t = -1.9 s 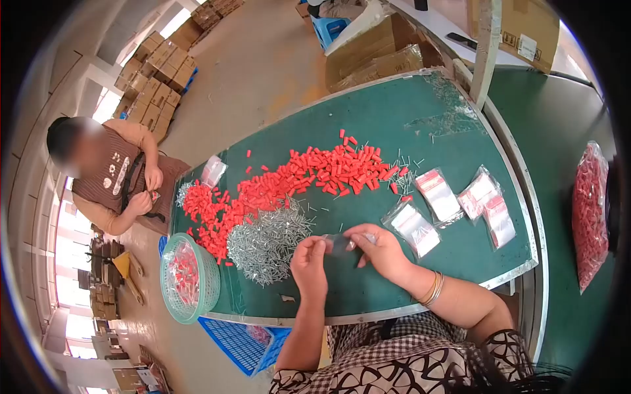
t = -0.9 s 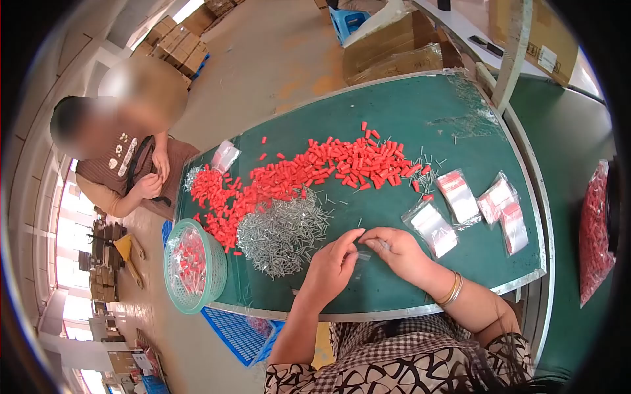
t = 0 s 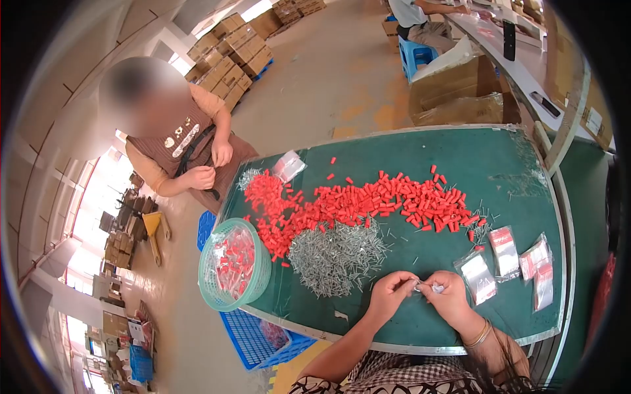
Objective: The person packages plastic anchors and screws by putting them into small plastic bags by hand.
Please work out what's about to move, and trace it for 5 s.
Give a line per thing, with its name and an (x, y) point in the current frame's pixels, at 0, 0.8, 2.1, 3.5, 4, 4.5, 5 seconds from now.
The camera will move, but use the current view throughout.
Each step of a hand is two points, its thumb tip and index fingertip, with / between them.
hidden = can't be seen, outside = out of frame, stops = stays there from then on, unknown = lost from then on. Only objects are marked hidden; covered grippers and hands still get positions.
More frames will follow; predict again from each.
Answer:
small clear plastic bag: (418, 288) (412, 290) (415, 291) (413, 286) (424, 273) (416, 276) (419, 276)
left hand: (413, 282)/(415, 281) (408, 281)/(410, 276) (409, 288)/(409, 279) (408, 284)/(407, 274) (412, 286)/(412, 283) (409, 282)/(407, 283) (413, 280)/(410, 266)
right hand: (419, 289)/(425, 290) (421, 283)/(419, 283) (426, 281)/(424, 274) (419, 288)/(417, 290) (424, 290)/(431, 290) stops

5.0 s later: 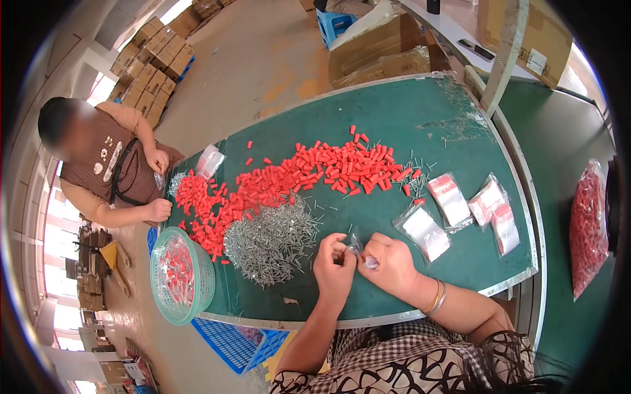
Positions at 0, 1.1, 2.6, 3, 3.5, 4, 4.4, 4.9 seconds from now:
small clear plastic bag: (355, 244) (356, 260) (359, 259) (359, 259) (359, 257) (360, 256) (365, 245) (366, 246)
folded bunch of small plastic bags: (371, 262) (372, 263) (378, 261) (376, 260) (376, 259) (376, 258) (381, 248) (382, 248)
left hand: (350, 249)/(343, 236) (347, 269)/(356, 261) (299, 219)/(296, 211) (297, 207)/(294, 198) (287, 202)/(286, 197) (299, 188)/(294, 185) (306, 190)/(301, 187) (356, 250)/(360, 236)
right hand: (361, 256)/(373, 258) (356, 276)/(352, 247) (358, 283)/(353, 250) (357, 280)/(354, 251) (359, 277)/(354, 248) (359, 275)/(356, 246) (362, 266)/(361, 235) (360, 266)/(359, 235)

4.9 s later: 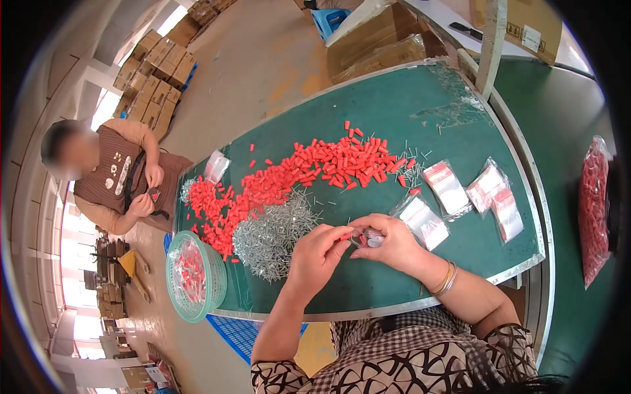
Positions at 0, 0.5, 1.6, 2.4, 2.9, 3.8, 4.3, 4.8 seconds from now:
small clear plastic bag: (360, 238) (356, 244) (354, 249) (356, 242) (362, 233) (343, 239) (350, 250) (351, 247)
red plastic anchor: (346, 236) (358, 247) (356, 251) (359, 245) (364, 236) hidden hidden (352, 250)
left hand: (348, 243)/(350, 229) (317, 208)/(318, 201) (328, 201)/(327, 197) (338, 191)/(338, 186) (352, 235)/(351, 226) (335, 248)/(331, 244) (341, 257)/(341, 250) (342, 248)/(341, 243)
right hand: (354, 258)/(353, 228) (354, 263)/(350, 234) (354, 266)/(349, 239) (355, 261)/(351, 232) (355, 250)/(357, 221) (356, 254)/(355, 221) (358, 249)/(355, 245) (359, 245)/(357, 241)

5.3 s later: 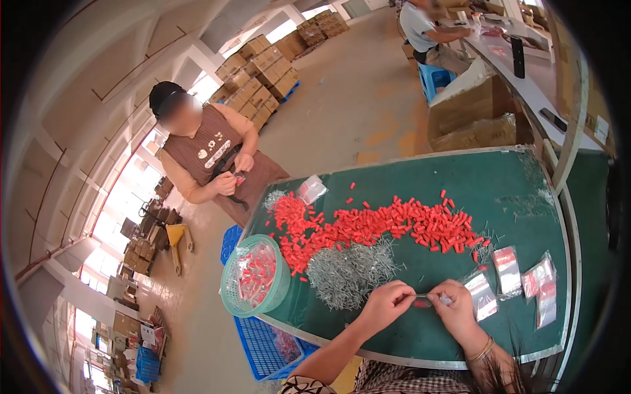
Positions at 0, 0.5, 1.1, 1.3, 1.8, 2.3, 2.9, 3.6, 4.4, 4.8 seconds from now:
small clear plastic bag: (421, 301) (420, 299) (421, 302) (418, 297) (421, 302) (418, 301) (253, 286) hidden hidden hidden
left hand: (411, 298)/(410, 296) (411, 298)/(412, 294) (412, 298)/(413, 295) (408, 297)/(408, 294) (415, 299)/(416, 297) (408, 301)/(408, 299) (268, 290)/(266, 284) (434, 301)/(435, 295) (419, 293)/(419, 290) (420, 294)/(422, 290)
right hand: (430, 300)/(431, 298) (427, 300)/(427, 296) (428, 301)/(429, 297) (431, 297)/(431, 295) (426, 301)/(427, 298) (428, 301)/(427, 299) (422, 303)/(418, 298) (429, 296)/(423, 289) (432, 292)/(431, 289) (428, 295)/(431, 295)

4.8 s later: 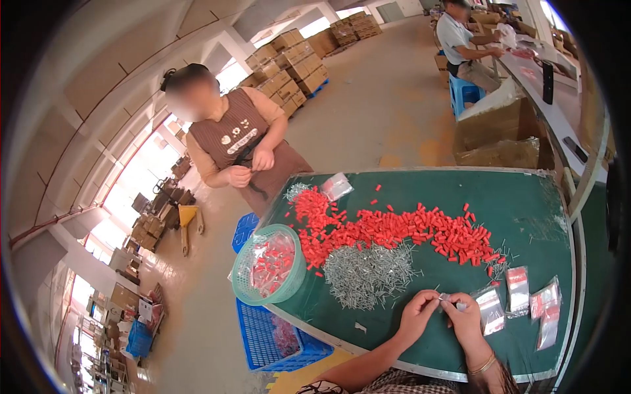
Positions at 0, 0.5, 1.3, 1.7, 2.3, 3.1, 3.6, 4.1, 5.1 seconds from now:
small clear plastic bag: (443, 299) (441, 305) (444, 295) (443, 304) (442, 306) (439, 302) (440, 296) (448, 294) (429, 309)
folded bunch of small plastic bags: (461, 306) (459, 306) (461, 303) (454, 308) (460, 304) (460, 306) (459, 305) (454, 311) (443, 322)
left hand: (435, 302)/(437, 298) (436, 302)/(436, 298) (436, 298)/(439, 286) (434, 303)/(436, 300) (438, 302)/(440, 299) (433, 295)/(433, 287) (437, 299)/(437, 286) (439, 303)/(437, 299) (425, 309)/(426, 286)
right hand: (443, 304)/(446, 304) (443, 304)/(445, 304) (446, 302)/(447, 291) (436, 309)/(440, 297) (446, 300)/(448, 302) (445, 305)/(447, 303) (447, 305)/(446, 303) (444, 309)/(450, 307) (433, 329)/(434, 296)

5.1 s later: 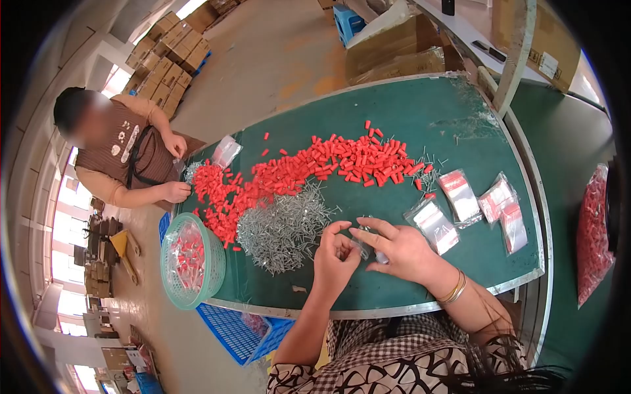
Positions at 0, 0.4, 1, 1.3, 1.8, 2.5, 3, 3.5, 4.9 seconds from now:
small clear plastic bag: (360, 248) (364, 260) (369, 251) (369, 252) (394, 222) (402, 214) (402, 213) (401, 213) (389, 229)
folded bunch of small plastic bags: (382, 258) (380, 263) (386, 253) (386, 254) (414, 228) (421, 220) (421, 219) (420, 219) (409, 231)
small metal screws: hidden hidden hidden hidden (361, 218) (365, 213) (368, 210) (372, 238) (366, 242)
left hand: (356, 248)/(346, 223) (356, 259)/(352, 228) (323, 256)/(319, 249) (321, 254)/(318, 251) (356, 223)/(353, 221) (354, 219)/(350, 218) (363, 213)/(361, 210) (365, 242)/(363, 239) (361, 246)/(358, 240)
right hand: (375, 268)/(358, 233) (369, 275)/(358, 250) (368, 271)/(363, 240) (369, 271)/(365, 241) (390, 241)/(393, 209) (397, 231)/(402, 202) (397, 230)/(403, 201) (397, 229)/(401, 202) (387, 251)/(385, 219)

